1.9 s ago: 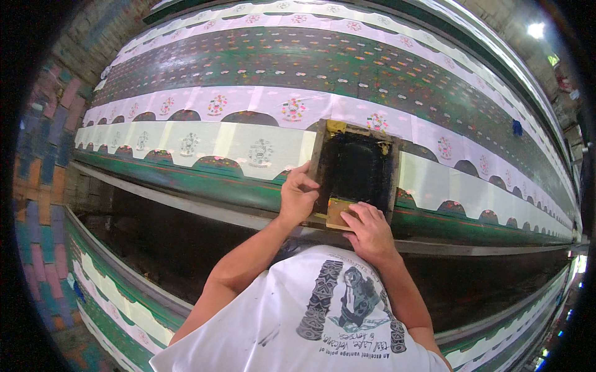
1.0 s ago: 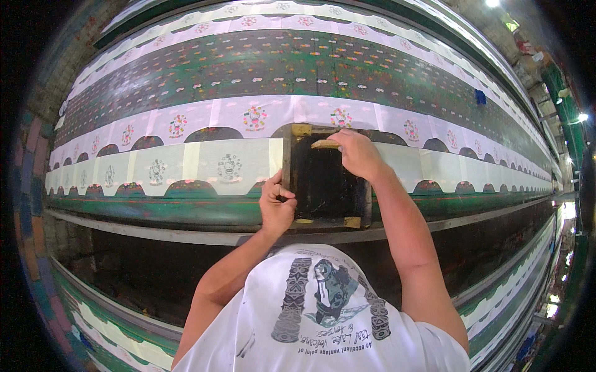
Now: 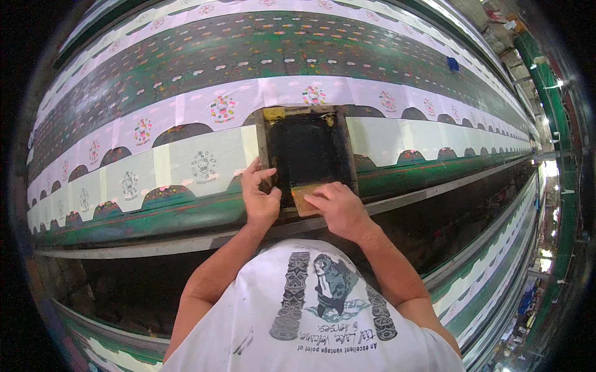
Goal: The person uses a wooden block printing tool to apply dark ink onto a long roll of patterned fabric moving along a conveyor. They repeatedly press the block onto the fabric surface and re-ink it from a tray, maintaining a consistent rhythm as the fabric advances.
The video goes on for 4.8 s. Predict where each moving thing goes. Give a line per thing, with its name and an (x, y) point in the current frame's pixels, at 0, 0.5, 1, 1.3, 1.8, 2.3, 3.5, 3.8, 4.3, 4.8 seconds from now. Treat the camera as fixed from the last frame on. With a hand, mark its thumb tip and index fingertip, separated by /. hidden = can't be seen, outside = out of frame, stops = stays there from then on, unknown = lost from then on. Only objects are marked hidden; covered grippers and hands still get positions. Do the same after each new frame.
wooden printing screen with black ink: (306, 162) (323, 156) (381, 151) (380, 150) (380, 147) (375, 152) (379, 153) (397, 150) (426, 146) (423, 147)
small wooden squeegee: (312, 199) (328, 201) (383, 188) (388, 185) (391, 179) (380, 123) (387, 187) (398, 185) (441, 175) (441, 175)
left hand: (273, 190)/(273, 172) (287, 187)/(289, 181) (350, 176)/(353, 172) (352, 175)/(355, 171) (352, 172)/(354, 169) (346, 166)/(347, 163) (350, 175)/(353, 160) (368, 172)/(373, 163) (406, 164)/(409, 158) (404, 163)/(404, 160)
right hand: (321, 212)/(310, 198) (363, 194)/(363, 183) (409, 188)/(409, 178) (402, 195)/(403, 184) (403, 181)/(393, 176) (390, 128)/(379, 117) (400, 195)/(401, 180) (423, 184)/(424, 175) (526, 197)/(522, 201) (544, 219)/(556, 221)

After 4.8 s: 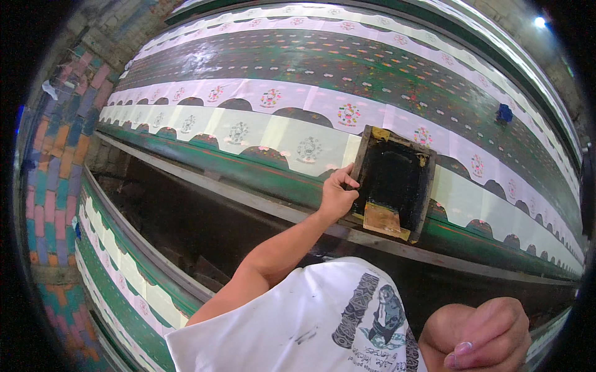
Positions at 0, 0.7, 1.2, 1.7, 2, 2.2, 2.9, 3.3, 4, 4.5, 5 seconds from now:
wooden printing screen with black ink: (392, 183) (395, 182) (396, 182) (393, 183) (391, 184) (390, 184) (390, 187) (392, 186) (395, 187) (454, 208) (455, 211)
small wooden squeegee: (382, 219) (382, 219) (382, 219) (382, 219) (382, 214) (386, 212) (399, 159) (389, 201) (381, 226) (440, 244) (449, 244)
left hand: (356, 191)/(355, 187) (363, 192)/(360, 188) (362, 191)/(361, 187) (355, 179)/(358, 174) (352, 183)/(351, 170) (351, 183)/(350, 168) (351, 187)/(351, 170) (353, 187)/(354, 169) (354, 196)/(362, 183) (419, 218)/(427, 209) (424, 221)/(429, 213)

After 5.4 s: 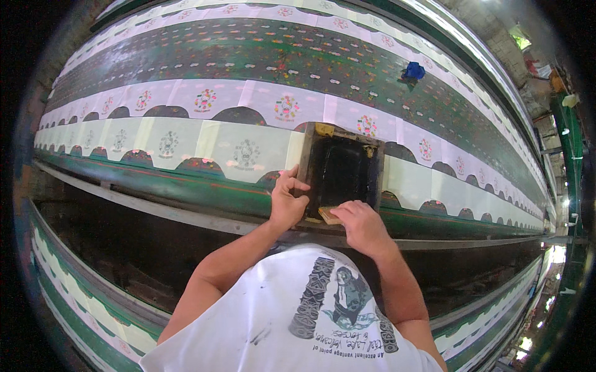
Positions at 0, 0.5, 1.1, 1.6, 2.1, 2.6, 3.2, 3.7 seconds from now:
wooden printing screen with black ink: (341, 177) (340, 180) (338, 182) (338, 181) (398, 190) (407, 191) stops
small wooden squeegee: (336, 215) (347, 147) (336, 206) (336, 219) (395, 225) (411, 226) (416, 191) (415, 183)
left hand: (302, 196)/(304, 188) (300, 188)/(303, 179) (301, 188)/(303, 175) (297, 195)/(302, 181) (362, 205)/(370, 197) (377, 205)/(381, 197) (377, 198)/(381, 188) (379, 199)/(384, 189)
right hand: (344, 222)/(335, 210) (352, 157)/(343, 145) (343, 216)/(331, 202) (353, 231)/(357, 216) (410, 238)/(415, 227) (410, 242)/(414, 230) (424, 195)/(416, 189) (418, 189)/(409, 179)

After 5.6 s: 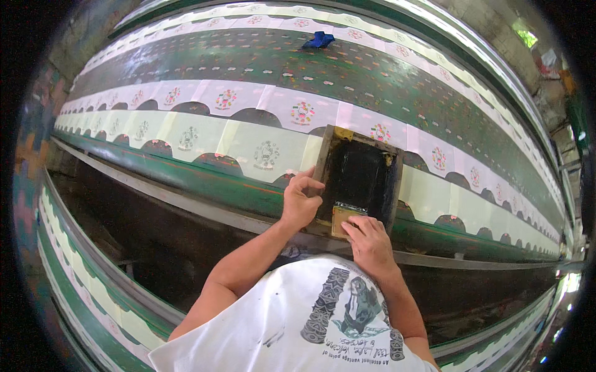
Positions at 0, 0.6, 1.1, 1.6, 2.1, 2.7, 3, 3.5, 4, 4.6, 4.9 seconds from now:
wooden printing screen with black ink: (358, 182) (359, 175) (355, 181) (356, 179) (356, 182) (396, 191) (421, 201) stops
small wooden squeegee: (349, 223) (351, 212) (364, 147) (354, 189) (345, 221) (389, 232) (415, 236) (423, 236) (432, 194) (430, 182) (425, 214)
left hand: (315, 198)/(319, 188) (320, 195)/(324, 186) (320, 197)/(323, 190) (319, 197)/(323, 190) (316, 197)/(322, 177) (357, 205)/(364, 198) (385, 213)/(391, 206) (391, 215)/(395, 208) (391, 211)/(395, 204) (387, 209)/(392, 204) (387, 208)/(392, 203)
right hand: (351, 239)/(346, 224) (359, 222)/(348, 207) (374, 158)/(365, 144) (362, 197)/(350, 183) (343, 239)/(344, 219) (413, 242)/(418, 231) (435, 246)/(440, 236) (421, 248)/(420, 235) (439, 200)/(429, 193) (435, 189)/(427, 178) (429, 222)/(422, 209)

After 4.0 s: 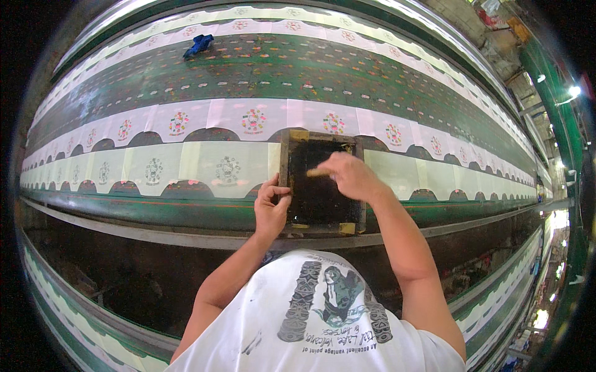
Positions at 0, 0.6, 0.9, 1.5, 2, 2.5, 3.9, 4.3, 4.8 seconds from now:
wooden printing screen with black ink: (322, 183) (319, 186) (319, 185) (321, 186) (344, 181) (395, 187) stops
small wooden squeegee: (323, 171) (322, 158) (321, 195) (320, 220) (344, 222) (394, 219) (402, 183) (398, 161) (399, 212)
left hand: (286, 199)/(287, 191) (280, 198)/(283, 192) (280, 197)/(283, 191) (286, 201)/(287, 186) (308, 205)/(314, 195) (363, 205)/(368, 195) (364, 195)/(364, 187) stops
right hand: (334, 176)/(319, 171) (330, 165)/(317, 155) (329, 203)/(316, 190) (322, 235)/(323, 218) (372, 229)/(374, 217) (417, 226)/(419, 216) (413, 177)/(403, 177) (404, 167)/(395, 159) (405, 220)/(396, 211)

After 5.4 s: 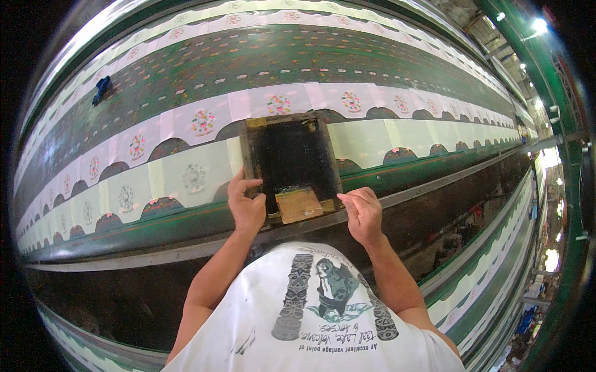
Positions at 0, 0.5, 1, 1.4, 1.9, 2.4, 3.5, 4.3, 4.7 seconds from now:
wooden printing screen with black ink: (291, 167) (350, 155) (365, 152) (364, 151) (365, 153) (363, 154) (376, 150) (415, 145) (412, 146)
small wooden squeegee: (299, 205) (359, 191) (381, 185) (378, 179) (374, 144) (366, 134) (388, 184) (430, 172) (430, 168)
left hand: (258, 195)/(259, 182) (318, 180)/(322, 172) (338, 176)/(338, 169) (338, 175)/(338, 169) (334, 167)/(334, 161) (332, 168)/(334, 163) (349, 174)/(352, 166) (397, 165)/(399, 158) (395, 165)/(396, 158)
right hand: (342, 199)/(341, 195) (391, 187)/(394, 185) (396, 195)/(398, 187) (384, 189)/(377, 180) (384, 144)/(369, 146) (373, 137)/(361, 133) (408, 180)/(408, 171) (435, 183)/(435, 172) (435, 170)/(429, 166)

